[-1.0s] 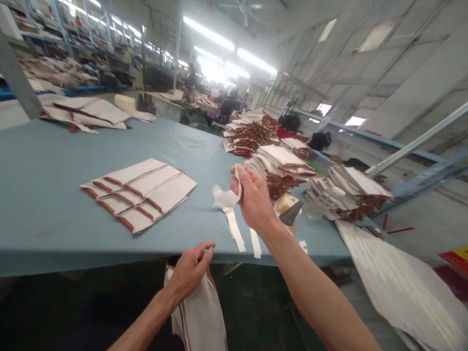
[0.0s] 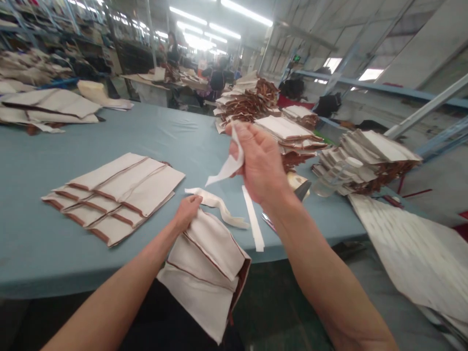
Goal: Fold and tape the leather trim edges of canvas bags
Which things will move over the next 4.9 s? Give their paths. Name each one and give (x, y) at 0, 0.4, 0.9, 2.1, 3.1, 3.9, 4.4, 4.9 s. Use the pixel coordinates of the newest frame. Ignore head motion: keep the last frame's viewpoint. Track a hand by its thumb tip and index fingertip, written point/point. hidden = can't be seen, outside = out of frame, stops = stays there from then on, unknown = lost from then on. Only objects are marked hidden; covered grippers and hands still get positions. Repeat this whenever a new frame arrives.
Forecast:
white tape strip: (233, 163) (289, 169) (249, 223) (222, 264) outside outside outside outside
canvas bag with brown leather trim: (206, 268) (209, 263) (197, 262) (177, 304) outside outside outside outside
left hand: (204, 196)/(202, 196) (200, 194)/(197, 193) (187, 205)/(187, 201) (203, 248)/(205, 250) (166, 311)/(150, 261) outside outside outside
right hand: (226, 116)/(221, 136) (307, 92)/(285, 110) (229, 165)/(224, 181) (213, 238)/(219, 240) (101, 287)/(141, 271) (132, 342)/(151, 339) outside outside

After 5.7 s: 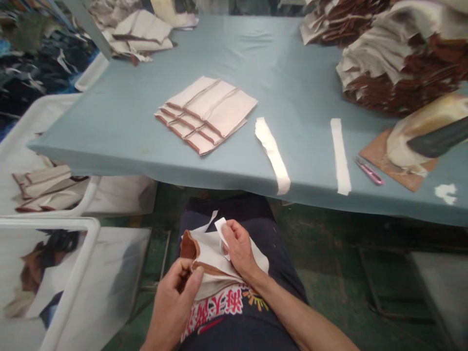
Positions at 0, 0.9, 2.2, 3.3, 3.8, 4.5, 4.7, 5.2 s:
white tape strip: (222, 230) (224, 241) (226, 236) (223, 270) (215, 269) (209, 261) (206, 265) outside
canvas bag with brown leather trim: (216, 261) (212, 260) (213, 256) (207, 280) (197, 270) (211, 258) (200, 260) (194, 347)
left hand: (202, 267)/(198, 276) (209, 230)/(220, 252) (209, 231)/(215, 249) (203, 248)/(206, 261) (193, 255)/(201, 261) (195, 232)/(195, 246) (193, 228)/(187, 246) (161, 279)/(135, 315)
right hand: (221, 223)/(221, 235) (221, 240)/(226, 250) (216, 234)/(224, 236) (200, 242)/(220, 247) (200, 254)/(214, 251) (225, 284)/(234, 293) (256, 278)/(258, 283) (121, 348)/(117, 262)

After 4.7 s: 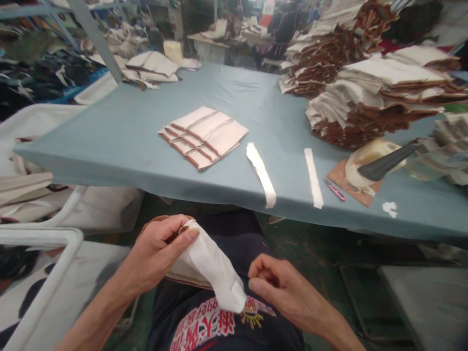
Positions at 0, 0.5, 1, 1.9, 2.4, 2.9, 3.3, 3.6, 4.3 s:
white tape strip: (208, 263) (194, 316) (195, 299) (189, 292) (193, 290) (202, 293) (202, 310) (198, 323) (193, 328)
canvas bag with brown leather trim: (203, 258) (211, 310) (211, 295) (200, 294) (206, 290) (209, 295) (209, 310) (205, 319) (169, 346)
left hand: (198, 228)/(190, 247) (182, 257)/(157, 291) (185, 242)/(185, 254) (176, 240)/(181, 256) (185, 242)/(195, 253) (195, 248)/(172, 264) (202, 253)/(186, 273) (201, 260)/(174, 287) (198, 271)/(151, 305)
right hand: (250, 283)/(252, 288) (155, 307)/(153, 239) (177, 271)/(220, 246) (194, 243)/(197, 251) (202, 240)/(209, 251) (205, 247)/(206, 258) (210, 253)/(213, 266) (211, 262)/(206, 282) (185, 235)/(200, 254)

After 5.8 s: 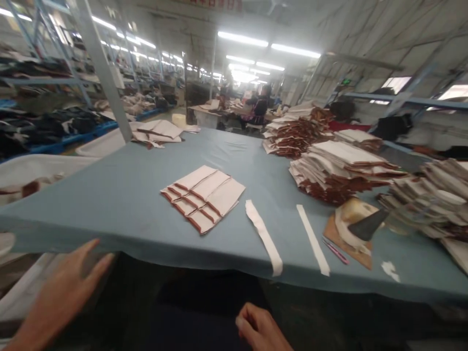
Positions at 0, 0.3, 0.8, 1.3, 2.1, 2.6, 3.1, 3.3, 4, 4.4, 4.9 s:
stack of flat canvas bags: (203, 197) (205, 193) (196, 207) (192, 209) stops
canvas bag with brown leather trim: (209, 191) (211, 188) (203, 203) (201, 201) (219, 140) (240, 72) outside outside outside outside outside
left hand: (114, 247)/(113, 242) (213, 227)/(212, 218) (159, 234)/(165, 232) (160, 234)/(168, 232) (167, 233)/(170, 232) (170, 222)/(166, 226) (88, 328)/(137, 296) outside outside outside outside
right hand: (234, 318)/(240, 332) (243, 284)/(245, 296) (227, 241)/(228, 236) (176, 220)/(183, 209) unknown

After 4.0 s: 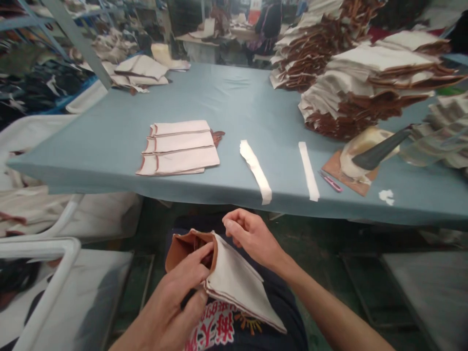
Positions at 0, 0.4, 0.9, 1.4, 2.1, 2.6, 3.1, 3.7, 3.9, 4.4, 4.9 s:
canvas bag with brown leather trim: (223, 276) (210, 254) (205, 248) (206, 252) (214, 275) (209, 268) (227, 258) (243, 246) (246, 240) (251, 241) (252, 237)
left hand: (201, 288)/(217, 273) (205, 263)/(201, 285) (206, 257)/(211, 275) (210, 258)/(211, 273) (210, 262)/(213, 280) (213, 261)/(214, 283) unknown
right hand: (223, 223)/(222, 228) (223, 264)/(225, 262) (212, 269)/(220, 264) (213, 267)/(222, 264) (209, 256)/(223, 267) (207, 264)/(220, 268) (247, 264)/(246, 267) (277, 203)/(273, 189) (273, 199)/(272, 185) (275, 205)/(276, 193) (278, 194)/(276, 200)

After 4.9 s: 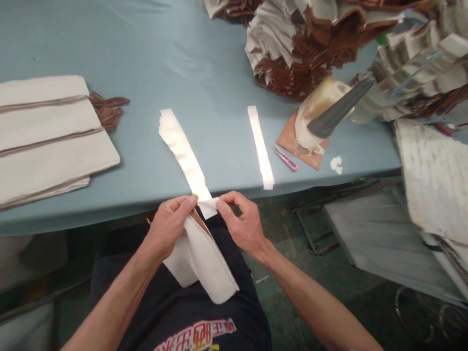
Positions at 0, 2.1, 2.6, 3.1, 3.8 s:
canvas bag with brown leather trim: (201, 255) (202, 254) (202, 254) (228, 286) (188, 312)
white tape strip: (191, 167) hidden (125, 50) (119, 330) (123, 325)
left hand: (202, 197)/(197, 214) (191, 204)/(201, 188) (188, 228)/(208, 221) outside/(151, 228) (88, 343)/outside

